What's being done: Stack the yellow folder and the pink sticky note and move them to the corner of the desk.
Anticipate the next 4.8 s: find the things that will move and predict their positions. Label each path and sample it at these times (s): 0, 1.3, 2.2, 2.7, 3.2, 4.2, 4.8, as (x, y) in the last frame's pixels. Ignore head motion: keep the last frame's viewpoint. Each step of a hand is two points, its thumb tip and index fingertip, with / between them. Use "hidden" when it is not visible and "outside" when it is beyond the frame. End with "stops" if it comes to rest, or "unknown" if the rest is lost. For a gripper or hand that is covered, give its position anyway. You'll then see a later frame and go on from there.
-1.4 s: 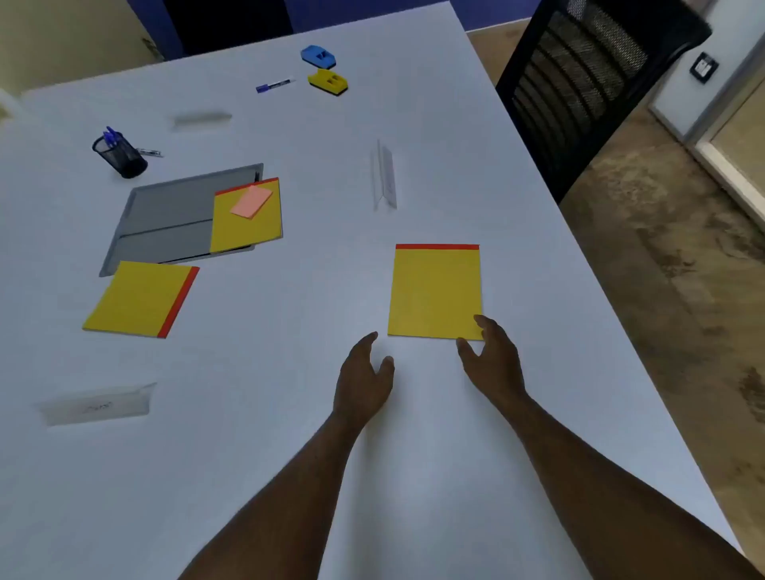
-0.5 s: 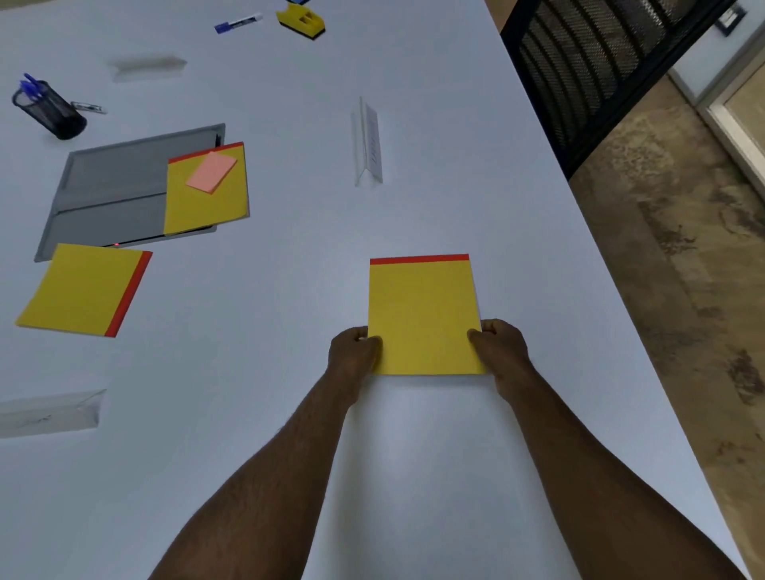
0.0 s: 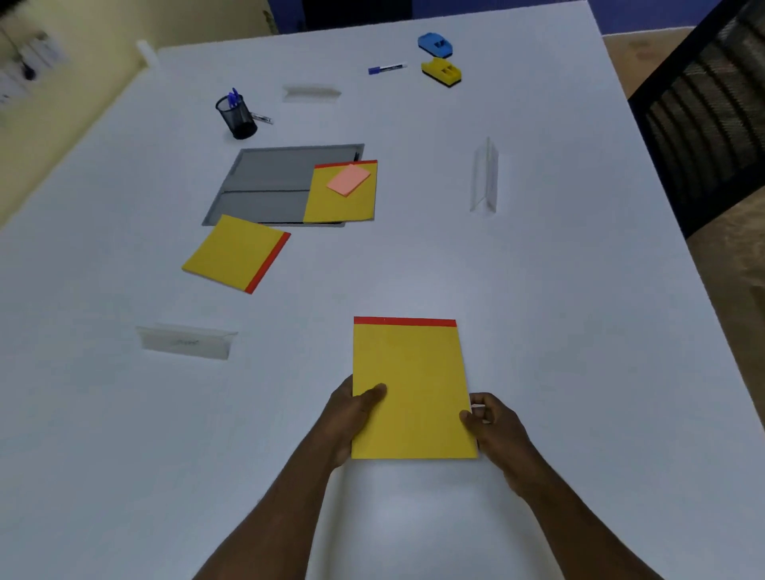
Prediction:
yellow folder with red strip: (410, 389) (292, 354) (287, 354) (256, 423) outside hidden outside
yellow folder with red strip: (237, 254) (237, 254) (255, 217) (293, 340) (265, 501) hidden outside
left hand: (382, 381)/(381, 375) (276, 356)/(275, 354) (271, 360)/(271, 356) (237, 419)/(210, 391) (126, 546)/(185, 522) unknown
right hand: (462, 414)/(460, 403) (266, 264)/(283, 240) (280, 190)/(285, 183) (299, 240)/(304, 250) (185, 391)/(201, 393) unknown

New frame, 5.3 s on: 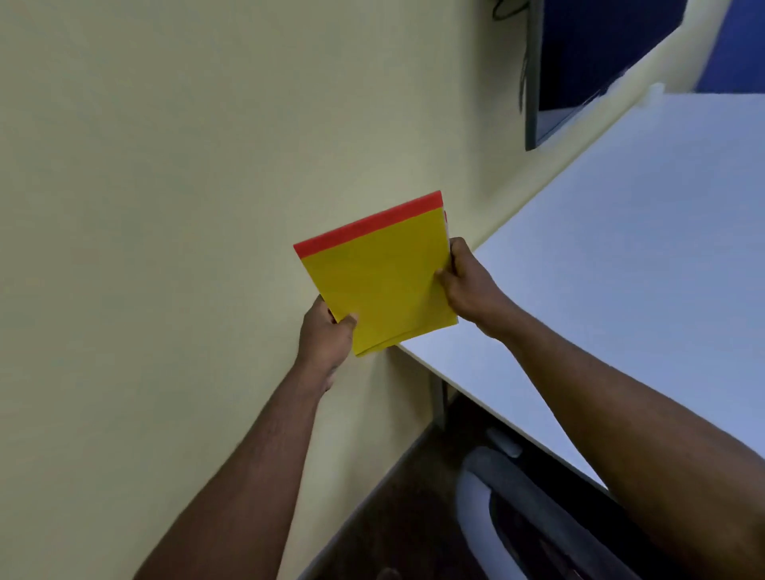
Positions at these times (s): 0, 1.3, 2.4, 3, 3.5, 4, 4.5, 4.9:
yellow folder with red strip: (382, 273) (456, 294) (477, 300) (473, 294) stops
left hand: (356, 313)/(356, 298) (428, 294)/(428, 282) (459, 302)/(449, 290) (558, 234)/(556, 216) outside unknown
right hand: (443, 269)/(436, 256) (480, 309)/(492, 302) (494, 318)/(515, 314) (567, 237)/(607, 232) outside unknown

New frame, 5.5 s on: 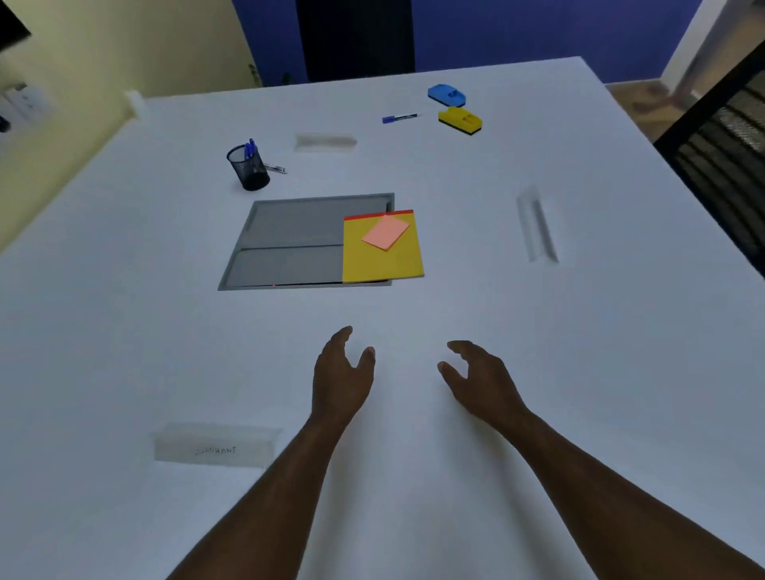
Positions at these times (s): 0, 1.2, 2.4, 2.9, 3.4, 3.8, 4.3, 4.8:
yellow folder with red strip: (382, 246) (380, 247) hidden hidden hidden hidden outside outside
pink sticky note: (385, 232) (395, 233) hidden hidden hidden hidden outside outside
left hand: (368, 349)/(348, 330) (372, 268)/(348, 270) unknown
right hand: (442, 368)/(450, 348) (403, 235)/(409, 233) unknown

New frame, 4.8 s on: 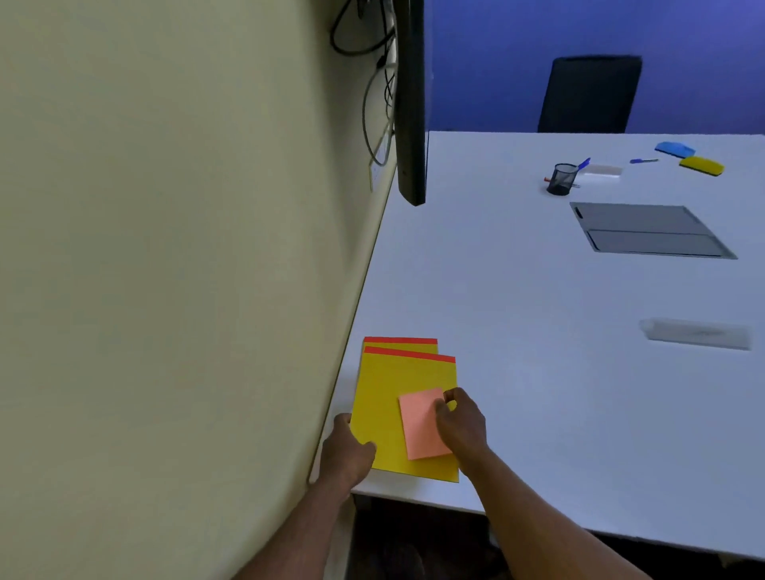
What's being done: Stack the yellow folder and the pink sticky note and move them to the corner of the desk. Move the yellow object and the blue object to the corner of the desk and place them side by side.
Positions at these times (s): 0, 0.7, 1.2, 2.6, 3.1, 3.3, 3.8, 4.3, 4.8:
yellow folder with red strip: (404, 413) (402, 363) (400, 363) (400, 375) (400, 375) (400, 375) hidden hidden hidden
pink sticky note: (426, 423) (414, 390) (413, 393) (418, 354) hidden hidden hidden hidden hidden
left hand: (372, 443)/(359, 419) (369, 395)/(368, 396) (371, 398)/(364, 401) (388, 396)/(360, 372) (520, 338)/(481, 298) (751, 330)/(665, 253) unknown
right hand: (441, 398)/(441, 398) (429, 370)/(429, 372) (429, 374)/(429, 377) (444, 354)/(454, 353) (587, 334)/(615, 301) outside unknown

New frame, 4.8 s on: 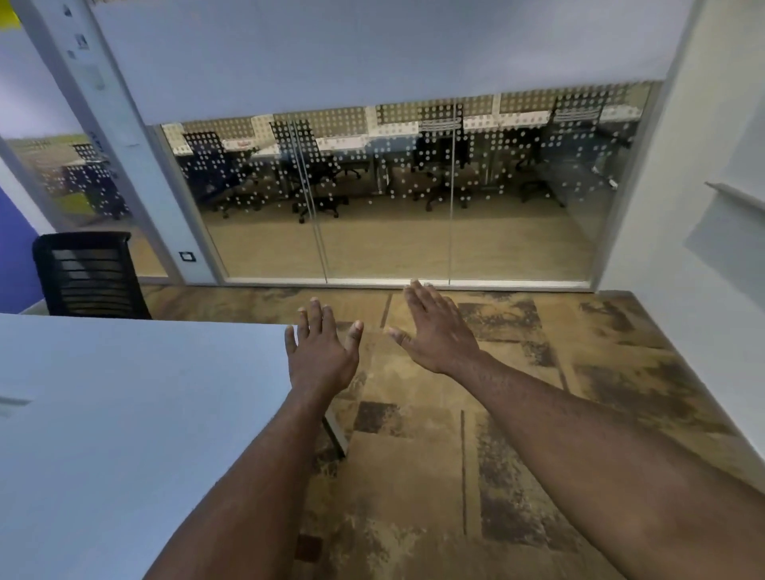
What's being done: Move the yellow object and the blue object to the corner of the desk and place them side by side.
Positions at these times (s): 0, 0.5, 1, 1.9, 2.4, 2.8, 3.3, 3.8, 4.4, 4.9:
left hand: (358, 322)/(325, 302) (388, 250)/(368, 243) (361, 212)/(344, 211) (263, 202)/(247, 208) (202, 202)/(185, 209) (148, 213)/(132, 224) (83, 219)/(66, 230) (3, 228)/outside outside outside
right hand: (391, 326)/(409, 282) (409, 252)/(422, 231) (380, 212)/(385, 199) (273, 200)/(271, 193) (216, 200)/(208, 196) (162, 206)/(152, 205) (97, 218)/(87, 217) (16, 225)/(3, 225) outside outside

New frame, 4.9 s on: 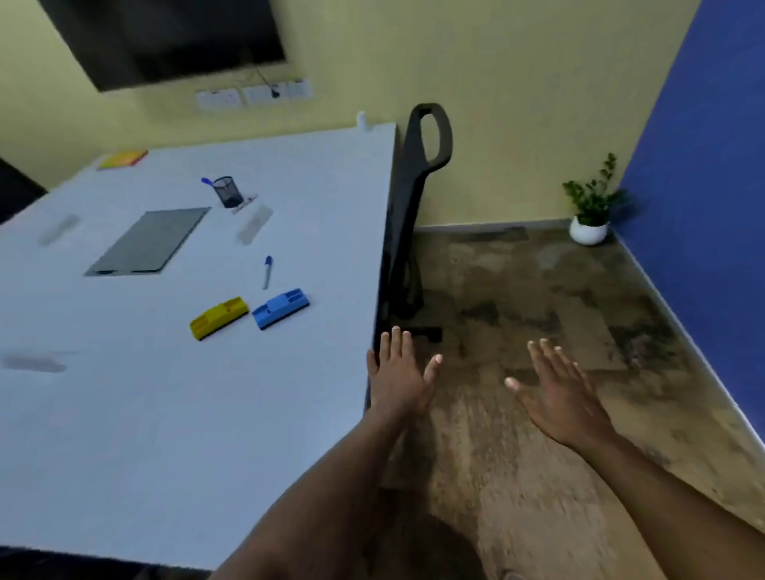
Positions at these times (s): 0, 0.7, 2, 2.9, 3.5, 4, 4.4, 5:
yellow whiteboard eraser: (219, 318) (219, 318) (231, 321) (262, 174) (423, 17) (463, 20) (415, 51) (347, 119)
blue whiteboard eraser: (281, 309) (281, 309) (278, 311) (302, 164) (471, 28) (507, 40) (458, 62) (379, 110)
left hand: (433, 350)/(400, 327) (303, 316)/(272, 314) (228, 332)/(215, 322) (272, 180)/(250, 180) (428, 31)/(405, 13) (467, 29)/(450, 15) (422, 54)/(405, 49) (353, 114)/(339, 118)
right hand: (511, 373)/(531, 334) (361, 304)/(362, 284) (286, 317)/(274, 302) (307, 177)/(307, 153) (474, 43)/(479, 12) (508, 52)/(513, 27) (459, 71)/(458, 53) (381, 113)/(377, 106)

